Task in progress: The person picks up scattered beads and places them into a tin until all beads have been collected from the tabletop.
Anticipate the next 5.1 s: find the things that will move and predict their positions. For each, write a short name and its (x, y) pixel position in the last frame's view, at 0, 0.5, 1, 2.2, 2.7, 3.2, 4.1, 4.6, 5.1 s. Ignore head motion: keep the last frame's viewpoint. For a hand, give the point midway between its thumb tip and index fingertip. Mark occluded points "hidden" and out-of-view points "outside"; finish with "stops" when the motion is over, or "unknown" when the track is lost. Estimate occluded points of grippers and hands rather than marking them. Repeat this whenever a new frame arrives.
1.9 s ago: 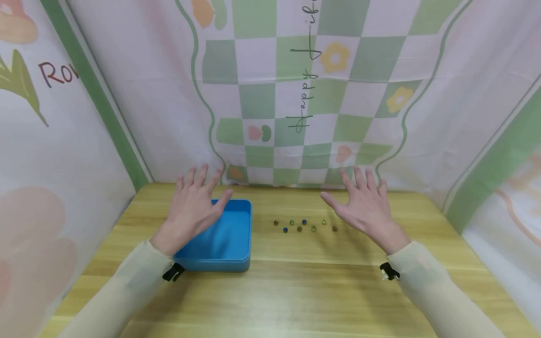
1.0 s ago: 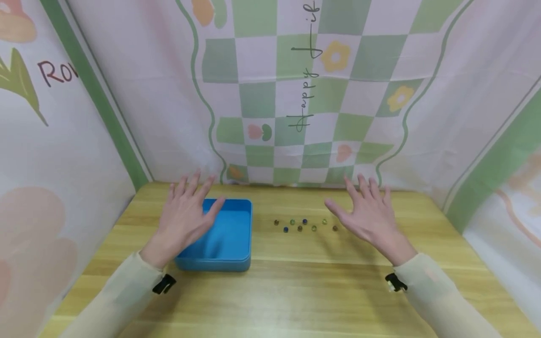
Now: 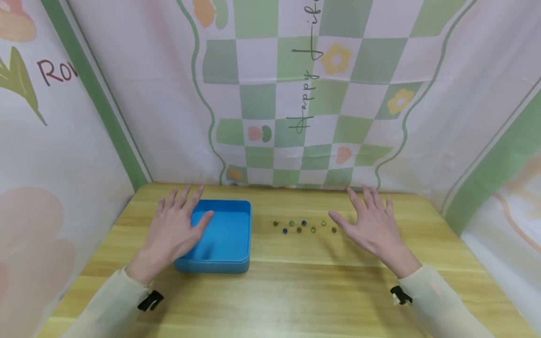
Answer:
left hand: (218, 200) (211, 210) (202, 220) (194, 244) (197, 247) (199, 245) (205, 240) stops
right hand: (352, 200) (352, 205) (352, 211) (351, 215) (350, 218) (349, 221) (347, 222) (343, 222) (345, 225)

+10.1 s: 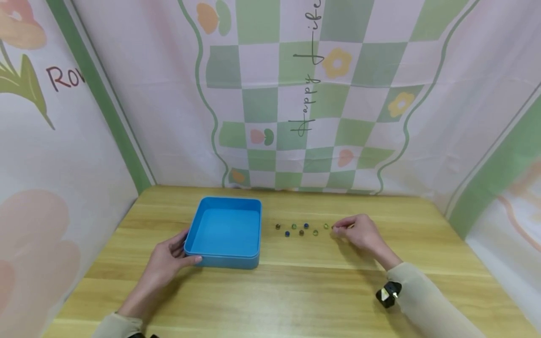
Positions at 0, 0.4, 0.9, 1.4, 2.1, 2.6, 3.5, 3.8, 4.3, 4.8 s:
brown glass bead: (333, 228) (327, 223) (314, 216) (298, 214) (277, 209) (262, 206) (240, 206) (235, 207) (226, 208) (218, 211)
right hand: (345, 229) (338, 225) (325, 217) (310, 214) (289, 210) (273, 206) (251, 205) (246, 206) (238, 207) (230, 210)

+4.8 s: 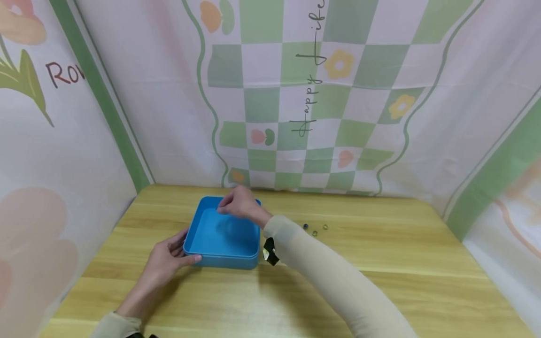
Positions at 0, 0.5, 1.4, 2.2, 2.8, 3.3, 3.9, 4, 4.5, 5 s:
brown glass bead: (218, 210) (213, 214) (213, 219) (207, 222) stops
right hand: (230, 209) (225, 213) (224, 217) (229, 212) (259, 219) (286, 223) (312, 219) (315, 218) (330, 220) (336, 224)

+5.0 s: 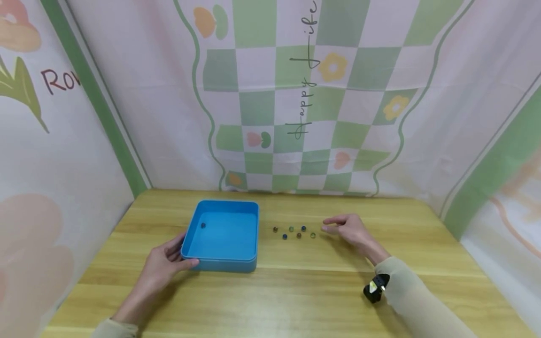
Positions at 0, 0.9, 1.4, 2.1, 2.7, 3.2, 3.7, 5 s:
pale green glass bead: (323, 228) (323, 229) (319, 224) (308, 219) (290, 215) (272, 212) (254, 211) (222, 214)
right hand: (334, 225) (334, 228) (331, 226) (319, 220) (301, 215) (283, 211) (265, 212) (234, 214)

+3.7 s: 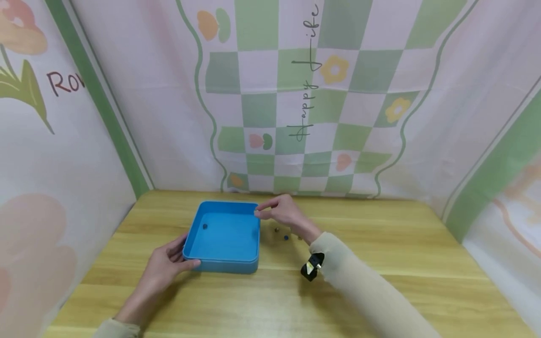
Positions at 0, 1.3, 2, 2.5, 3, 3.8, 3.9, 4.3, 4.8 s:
pale green glass bead: (255, 212) (224, 215) (221, 217) (219, 220) (217, 222) (209, 241) stops
right hand: (266, 213) (235, 215) (233, 215) (230, 219) (229, 221) (254, 208) (267, 208) (301, 214) (316, 227)

